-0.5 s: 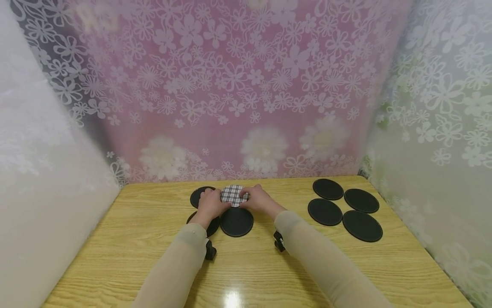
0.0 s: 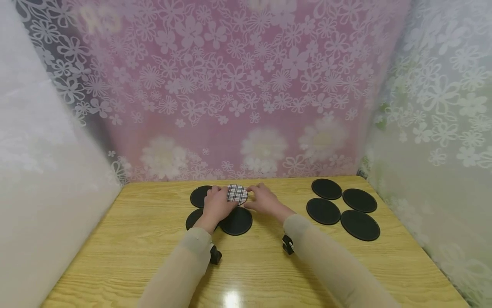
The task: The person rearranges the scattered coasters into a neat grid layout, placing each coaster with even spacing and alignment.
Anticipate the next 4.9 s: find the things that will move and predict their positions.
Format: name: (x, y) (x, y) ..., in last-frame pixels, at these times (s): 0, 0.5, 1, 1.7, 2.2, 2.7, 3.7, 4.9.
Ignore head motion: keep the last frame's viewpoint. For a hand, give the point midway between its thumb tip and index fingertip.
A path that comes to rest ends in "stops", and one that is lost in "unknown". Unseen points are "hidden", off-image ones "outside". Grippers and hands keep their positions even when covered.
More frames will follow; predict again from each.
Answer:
left hand: (239, 195) (255, 195) (269, 198) (291, 200) (305, 205) (307, 207) (308, 208) (310, 217)
right hand: (250, 197) (271, 199) (293, 197) (328, 206) (332, 210) (334, 212) (335, 212) (330, 220)

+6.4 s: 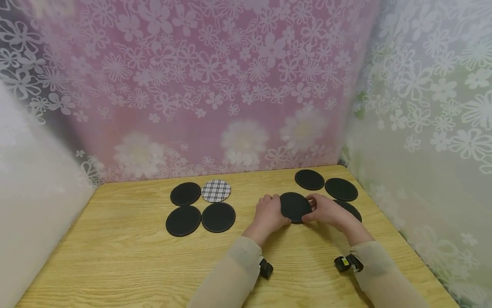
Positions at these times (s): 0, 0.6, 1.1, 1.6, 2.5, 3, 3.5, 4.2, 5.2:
round black coaster: (295, 208) (280, 202) (263, 200) (252, 204) (250, 209) (250, 211) stops
left hand: (290, 210) (276, 204) (259, 202) (249, 206) (246, 210) (247, 212) stops
right hand: (309, 208) (295, 202) (277, 199) (268, 202) (265, 207) (267, 210) (268, 213) stops

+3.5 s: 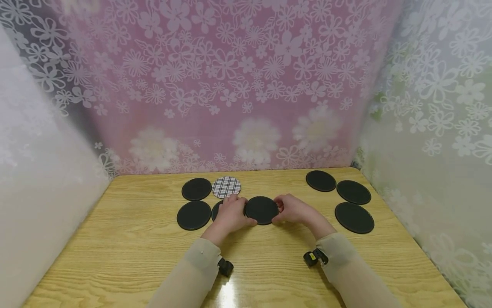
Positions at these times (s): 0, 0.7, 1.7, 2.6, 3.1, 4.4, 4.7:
left hand: (258, 213) (257, 213) (257, 214) (262, 202) (280, 193) (297, 192) (299, 192)
right hand: (278, 212) (278, 213) (278, 214) (291, 206) (310, 197) (332, 187) (331, 184)

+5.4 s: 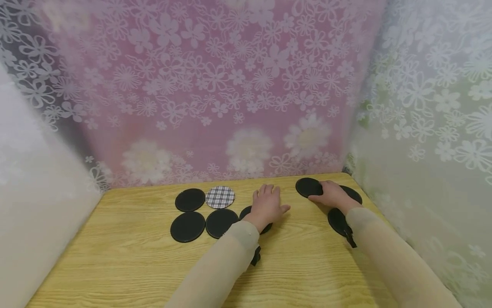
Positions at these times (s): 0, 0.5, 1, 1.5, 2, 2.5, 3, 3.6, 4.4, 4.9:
round black coaster: (310, 188) (306, 205) (306, 208) (305, 211) (305, 211) (304, 208) (289, 201) (267, 196) (255, 193) (253, 192)
left hand: (289, 197) (297, 202) (303, 211) (302, 215) (302, 213) (301, 208) (285, 200) (264, 197) (253, 194) (251, 194)
right hand: (319, 189) (317, 203) (320, 209) (321, 213) (321, 214) (320, 211) (303, 204) (282, 199) (269, 194) (267, 194)

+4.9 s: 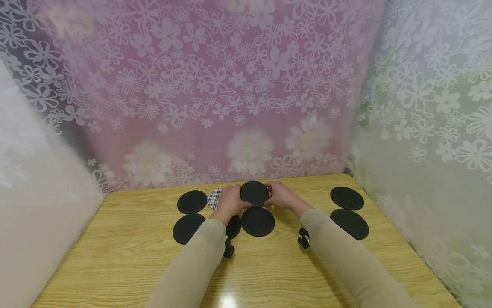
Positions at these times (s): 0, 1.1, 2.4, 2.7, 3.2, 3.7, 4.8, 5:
left hand: (252, 195) (249, 198) (247, 196) (242, 196) (243, 198) (253, 195) (285, 203) (291, 205)
right hand: (269, 195) (266, 197) (262, 200) (262, 203) (262, 204) (274, 201) (323, 214) (332, 216)

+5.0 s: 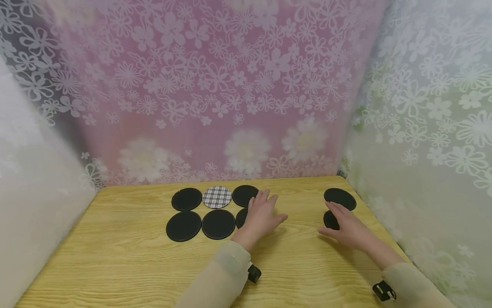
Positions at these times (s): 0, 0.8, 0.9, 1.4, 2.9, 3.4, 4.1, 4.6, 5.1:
round black coaster: (341, 225) (341, 225) (342, 225) (342, 225) (330, 232) (325, 233) (321, 235) (319, 232) (303, 217)
left hand: (287, 204) (310, 214) (311, 215) (319, 220) (320, 230) (317, 238) (315, 236) (313, 232) (297, 217)
right hand: (327, 216) (345, 225) (345, 226) (350, 228) (345, 235) unknown

